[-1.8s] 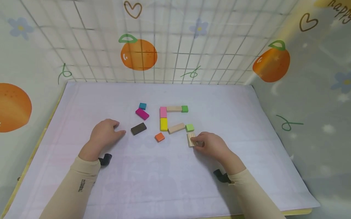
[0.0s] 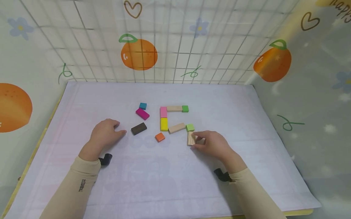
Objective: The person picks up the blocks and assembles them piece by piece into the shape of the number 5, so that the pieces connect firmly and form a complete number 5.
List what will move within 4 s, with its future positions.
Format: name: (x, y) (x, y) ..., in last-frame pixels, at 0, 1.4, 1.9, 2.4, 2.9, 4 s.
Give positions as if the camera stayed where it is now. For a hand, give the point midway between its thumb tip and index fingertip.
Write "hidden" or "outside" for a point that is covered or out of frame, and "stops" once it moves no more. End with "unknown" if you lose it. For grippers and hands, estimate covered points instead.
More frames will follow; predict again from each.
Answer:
dark brown rectangular block: (139, 128) (176, 157) (185, 155) stops
left hand: (135, 127) (182, 162) (191, 160) (193, 158) (194, 158) (185, 147)
right hand: (204, 140) (214, 140) stops

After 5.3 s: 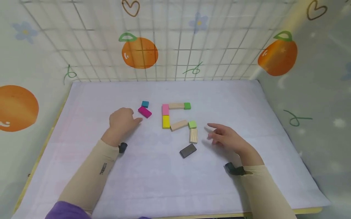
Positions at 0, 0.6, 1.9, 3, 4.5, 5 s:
small orange block: (162, 135) (162, 135) (162, 135) (162, 135) (160, 147) (160, 147)
magenta rectangular block: (145, 112) (144, 110) (167, 152) (172, 154) stops
left hand: (149, 119) (157, 117) (173, 151) (167, 139) (170, 148) (170, 148)
right hand: (217, 130) (215, 137) (214, 139) unknown

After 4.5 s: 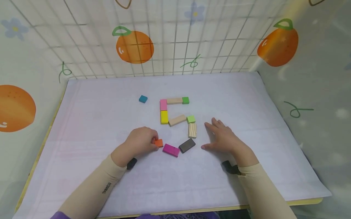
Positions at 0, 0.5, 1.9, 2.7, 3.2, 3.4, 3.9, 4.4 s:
small blue block: (143, 99) (143, 99) (143, 99) (143, 99) (144, 100) (144, 106) (150, 130) (153, 137)
left hand: (169, 144) (168, 144) (169, 145) (148, 102) (154, 98) (155, 104) (161, 128) (166, 132)

